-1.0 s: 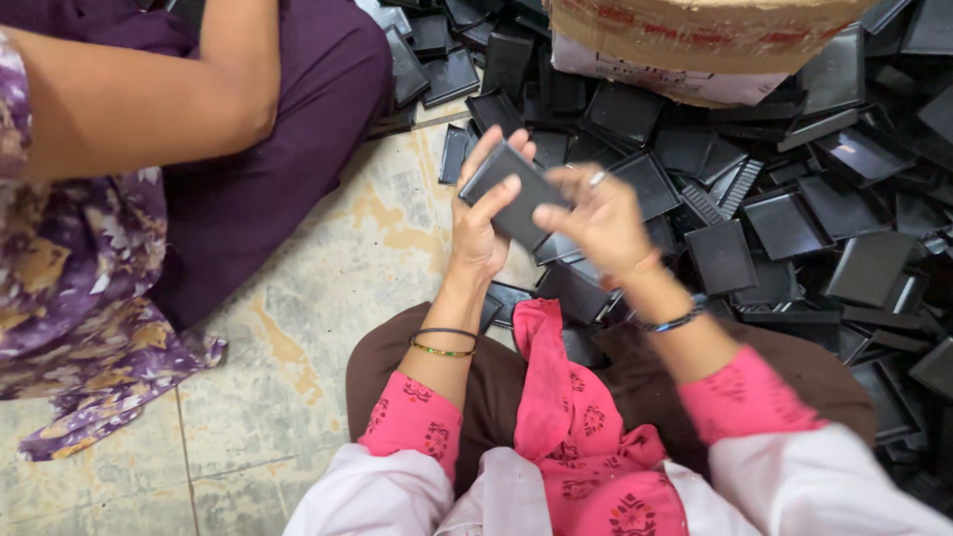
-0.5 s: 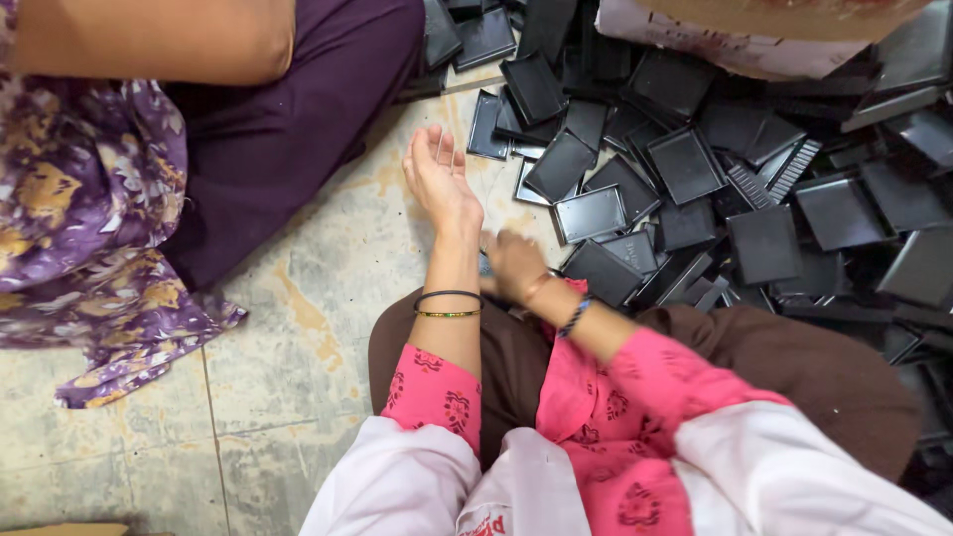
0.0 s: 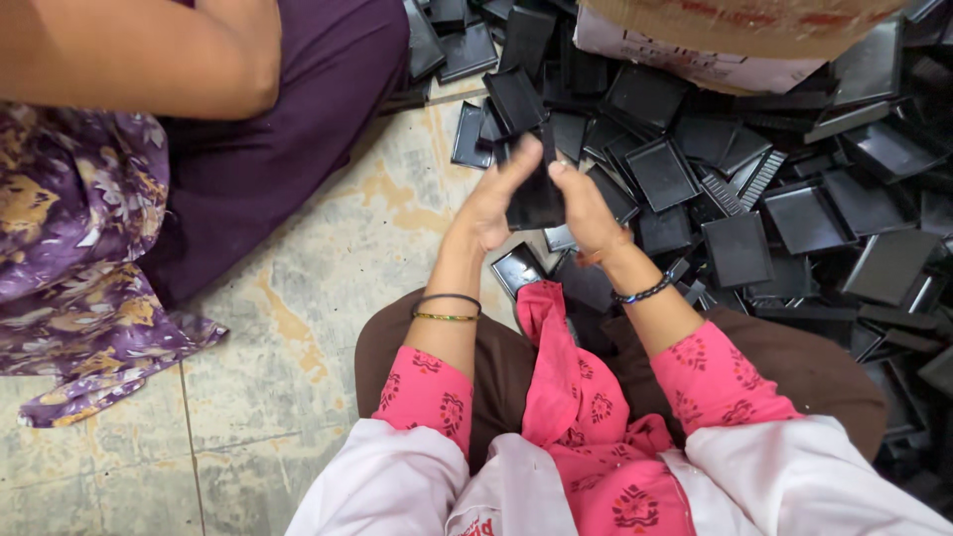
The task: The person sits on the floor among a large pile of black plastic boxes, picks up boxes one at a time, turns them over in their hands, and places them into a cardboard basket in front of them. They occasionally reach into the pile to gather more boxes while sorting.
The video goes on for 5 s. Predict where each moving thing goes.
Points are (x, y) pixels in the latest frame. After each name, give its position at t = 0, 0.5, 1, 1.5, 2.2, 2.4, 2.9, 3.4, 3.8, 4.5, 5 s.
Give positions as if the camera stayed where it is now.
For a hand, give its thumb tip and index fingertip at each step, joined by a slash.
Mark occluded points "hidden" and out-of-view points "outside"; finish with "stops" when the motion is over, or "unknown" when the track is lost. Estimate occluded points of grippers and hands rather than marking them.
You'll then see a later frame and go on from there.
black plastic box half: (529, 186) (473, 176) (518, 190) (519, 188) (527, 134) hidden hidden hidden hidden hidden hidden
black plastic box half: (541, 177) (539, 179) (530, 179) (527, 180) (534, 127) hidden hidden hidden hidden hidden hidden
black plastic box half: (566, 235) (566, 235) (566, 235) (566, 235) (566, 235) (566, 235) (518, 198) (496, 208) (523, 215) (526, 190) hidden
black plastic box half: (515, 100) (515, 100) (515, 100) (515, 100) (515, 100) (515, 100) (515, 100) (531, 136) (552, 169) (527, 175) hidden
left hand: (507, 142)/(520, 139) (467, 134)/(458, 126) (520, 142)/(527, 149) (464, 135)/(510, 125) (482, 139)/(491, 104) (426, 139)/(444, 128) (503, 154)/(476, 149) (494, 153)/(490, 158) (505, 141)/(530, 150) (533, 162)/(526, 120) (440, 141)/(454, 139)
right hand: (550, 171)/(540, 142) (531, 168)/(546, 123) (547, 223)/(548, 184) (524, 211)/(537, 179) (575, 147)/(586, 116) outside (521, 187)/(515, 182) (546, 157)/(551, 150) (539, 207)/(572, 154) (543, 198)/(539, 176) (592, 114)/(584, 100)

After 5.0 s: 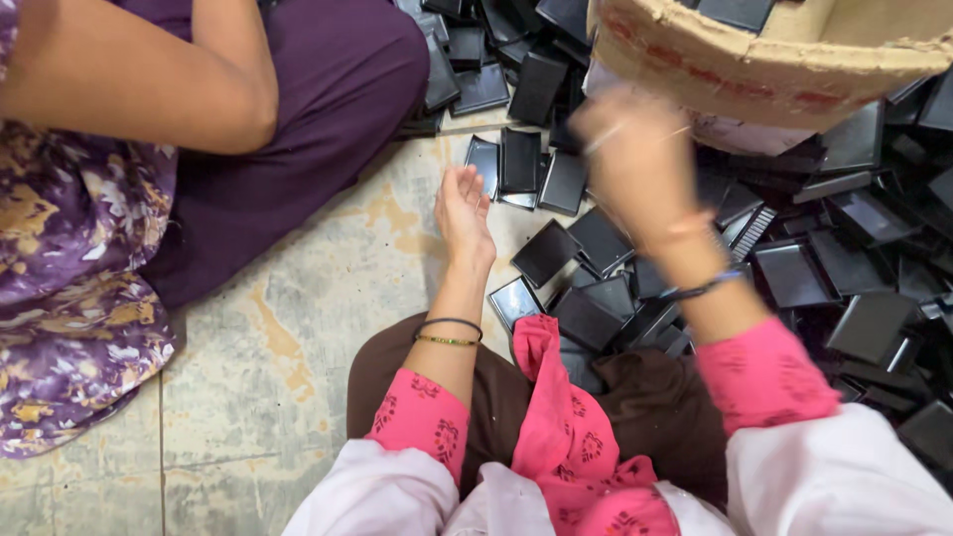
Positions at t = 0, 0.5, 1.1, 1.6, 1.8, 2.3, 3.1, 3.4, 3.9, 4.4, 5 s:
black plastic box half: (545, 253) (507, 205) (490, 211) (509, 220) (502, 219) (520, 227) hidden hidden hidden hidden hidden
black plastic box half: (563, 182) (563, 182) (537, 232) (533, 198) (513, 216) (526, 222) hidden hidden hidden hidden hidden
black plastic box half: (515, 304) (515, 304) (515, 304) (515, 304) (515, 304) (515, 304) (525, 230) (463, 212) (535, 265) (533, 237) (532, 218)
black plastic box half: (535, 226) (535, 226) (535, 226) (535, 226) (535, 226) (535, 226) (500, 230) (491, 231) (576, 229) (538, 232) (532, 211)
left hand: (447, 170)/(460, 168) (513, 182)/(486, 158) (445, 157)/(472, 162) (469, 162)/(512, 179) (470, 163)/(510, 173) (452, 163)/(495, 189) (528, 184)/(519, 167) (439, 168)/(426, 163) (556, 202)/(555, 217) (485, 170)/(536, 177) (534, 198)/(540, 155)
right hand: (598, 160)/(590, 146) (544, 194)/(549, 194) (521, 269)/(534, 230) (536, 209)/(539, 178) (514, 234)/(519, 197) (543, 246)/(559, 213) (548, 211)/(556, 214) (472, 239)/(474, 234) (603, 226)/(611, 198) (533, 258)/(553, 224) (563, 232)/(560, 204)

